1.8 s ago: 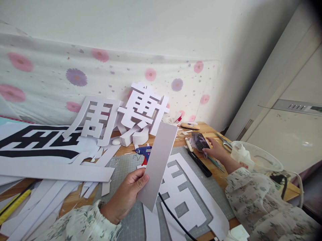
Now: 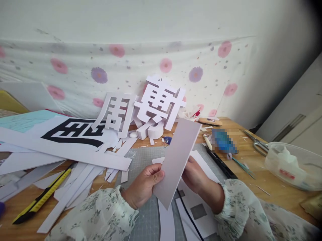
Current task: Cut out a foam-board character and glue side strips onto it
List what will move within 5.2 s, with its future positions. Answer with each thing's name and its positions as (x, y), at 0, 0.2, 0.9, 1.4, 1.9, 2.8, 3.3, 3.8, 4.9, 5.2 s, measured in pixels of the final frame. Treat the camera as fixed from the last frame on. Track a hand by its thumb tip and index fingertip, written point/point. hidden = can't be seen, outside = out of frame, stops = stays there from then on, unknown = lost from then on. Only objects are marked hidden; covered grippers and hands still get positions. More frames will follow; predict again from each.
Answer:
white foam-board strip: (177, 162) (160, 152) (157, 151) (158, 152) (158, 152) (156, 152) (155, 151) (154, 150) (154, 146) (154, 146)
blue hot glue gun: (168, 141) (194, 147) (194, 157) (196, 157) (196, 156) (195, 160) hidden hidden (194, 162) (194, 162)
left hand: (165, 171)/(169, 173) (156, 159)/(160, 159) (155, 158)/(157, 159) (155, 158)/(158, 159) (154, 158)/(158, 158) (154, 159)/(157, 159) (153, 157)/(156, 156) (151, 156)/(155, 156) (151, 156)/(155, 156) (151, 157)/(154, 158)
right hand: (173, 159)/(172, 158) (186, 154)/(183, 151) (182, 164)/(184, 165) (183, 164)/(185, 163) (183, 163)/(185, 164) (181, 168)/(184, 168) unknown

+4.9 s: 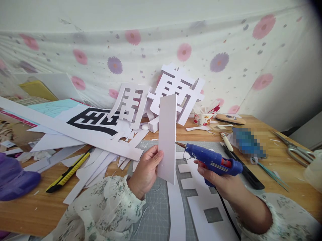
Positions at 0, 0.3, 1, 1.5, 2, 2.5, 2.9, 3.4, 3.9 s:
white foam-board strip: (167, 139) (167, 138) (164, 137) (162, 136) (162, 137) (162, 136) (161, 136) (158, 134) (153, 130)
blue hot glue gun: (212, 161) (213, 161) (209, 164) (206, 165) (205, 165) (206, 165) (205, 166) (204, 169) (201, 174)
left hand: (164, 149)/(167, 149) (165, 150)/(167, 152) (162, 148)/(164, 149) (159, 146)/(162, 142) (159, 146)/(162, 143) (159, 146)/(162, 143) (159, 145)/(162, 143) (156, 144)/(159, 141) (153, 141)/(156, 140)
right hand: (196, 167)/(199, 165) (197, 167)/(200, 166) (197, 171)/(198, 171) (195, 173)/(199, 175) (193, 173)/(193, 170) (194, 171)/(199, 173) (193, 174)/(199, 176) (195, 177)/(206, 182) (195, 183)/(202, 189)

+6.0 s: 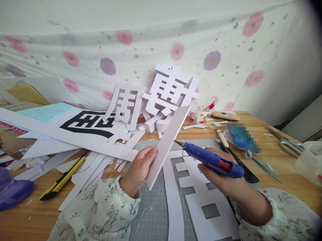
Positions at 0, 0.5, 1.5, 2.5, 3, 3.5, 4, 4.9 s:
white foam-board strip: (168, 145) (169, 147) (168, 146) (170, 147) (171, 148) stops
blue hot glue gun: (211, 160) (215, 159) (214, 157) (221, 151) (226, 149) (233, 145) (239, 143) (242, 142)
left hand: (159, 148)/(162, 154) (160, 149)/(160, 158) (159, 149)/(158, 159) (161, 149)/(158, 160) (161, 150)/(159, 160) (161, 151)/(157, 162) (162, 151)/(156, 163) (163, 151)/(162, 161)
right hand: (199, 163)/(210, 171) (202, 161)/(215, 169) (201, 161)/(203, 164) (209, 155)/(218, 163) (212, 152)/(222, 162) (216, 149)/(224, 155) (221, 146)/(225, 147) (220, 146)/(223, 148)

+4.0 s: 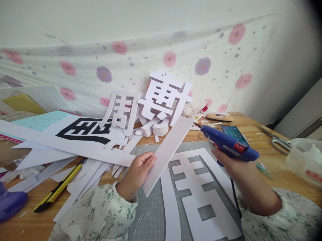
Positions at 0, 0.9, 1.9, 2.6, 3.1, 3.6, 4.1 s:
blue hot glue gun: (228, 144) (231, 143) (231, 143) (226, 146) (224, 146) (225, 146) (221, 148)
right hand: (212, 148)/(216, 148) (211, 147)/(214, 149) (211, 146)/(215, 146) (209, 151)/(217, 154) (207, 151)/(210, 151) (208, 150)/(214, 152) (207, 153)/(210, 155)

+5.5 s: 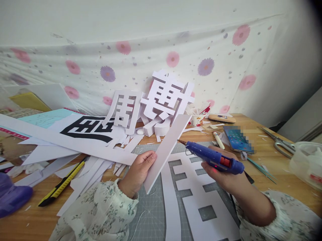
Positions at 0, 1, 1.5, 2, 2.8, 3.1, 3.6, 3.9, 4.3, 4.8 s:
white foam-board strip: (167, 152) (167, 151) (166, 151) (167, 151) (167, 153) (168, 153) (166, 149) (165, 148) (164, 148) (163, 146)
blue hot glue gun: (213, 157) (213, 159) (213, 158) (213, 160) (203, 167) (209, 161) (196, 173) (187, 185) (193, 176) (187, 187)
left hand: (158, 153)/(159, 162) (157, 153)/(158, 163) (157, 153)/(158, 163) (159, 153)/(162, 162) (164, 159)/(166, 168) (165, 160)/(166, 169) (161, 154)/(165, 165) stops
right hand: (203, 162)/(216, 169) (203, 163)/(215, 170) (202, 162)/(207, 169) (198, 166)/(203, 171) (187, 172)/(190, 174) (192, 166)/(195, 169) (185, 178)/(192, 184) (177, 193)/(186, 197) (182, 177)/(187, 183) (177, 192)/(184, 197)

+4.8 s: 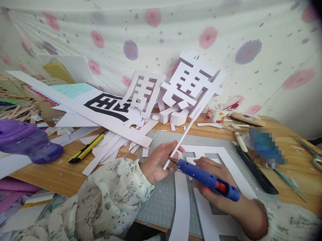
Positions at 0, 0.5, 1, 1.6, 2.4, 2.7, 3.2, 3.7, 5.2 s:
white foam-board strip: (185, 133) (184, 133) (183, 132) (183, 130) (183, 130) (182, 133) (183, 131) (185, 135) (185, 150)
blue hot glue gun: (206, 179) (206, 179) (201, 193) (202, 190) (200, 190) (205, 182) (202, 190) (212, 171) (238, 141)
left hand: (184, 142)/(182, 151) (180, 140)/(181, 150) (178, 138)/(181, 149) (174, 139)/(180, 149) (174, 138)/(179, 150) (175, 139)/(179, 150) (177, 137)/(179, 151) (182, 143)/(180, 151) (189, 148)/(184, 159)
right hand: (195, 181)/(201, 188) (197, 178)/(204, 186) (194, 193)/(198, 196) (192, 188)/(198, 194) (191, 189)/(197, 196) (194, 181)/(198, 189) (191, 191)/(198, 196) (200, 170)/(207, 179) (222, 144)/(227, 148)

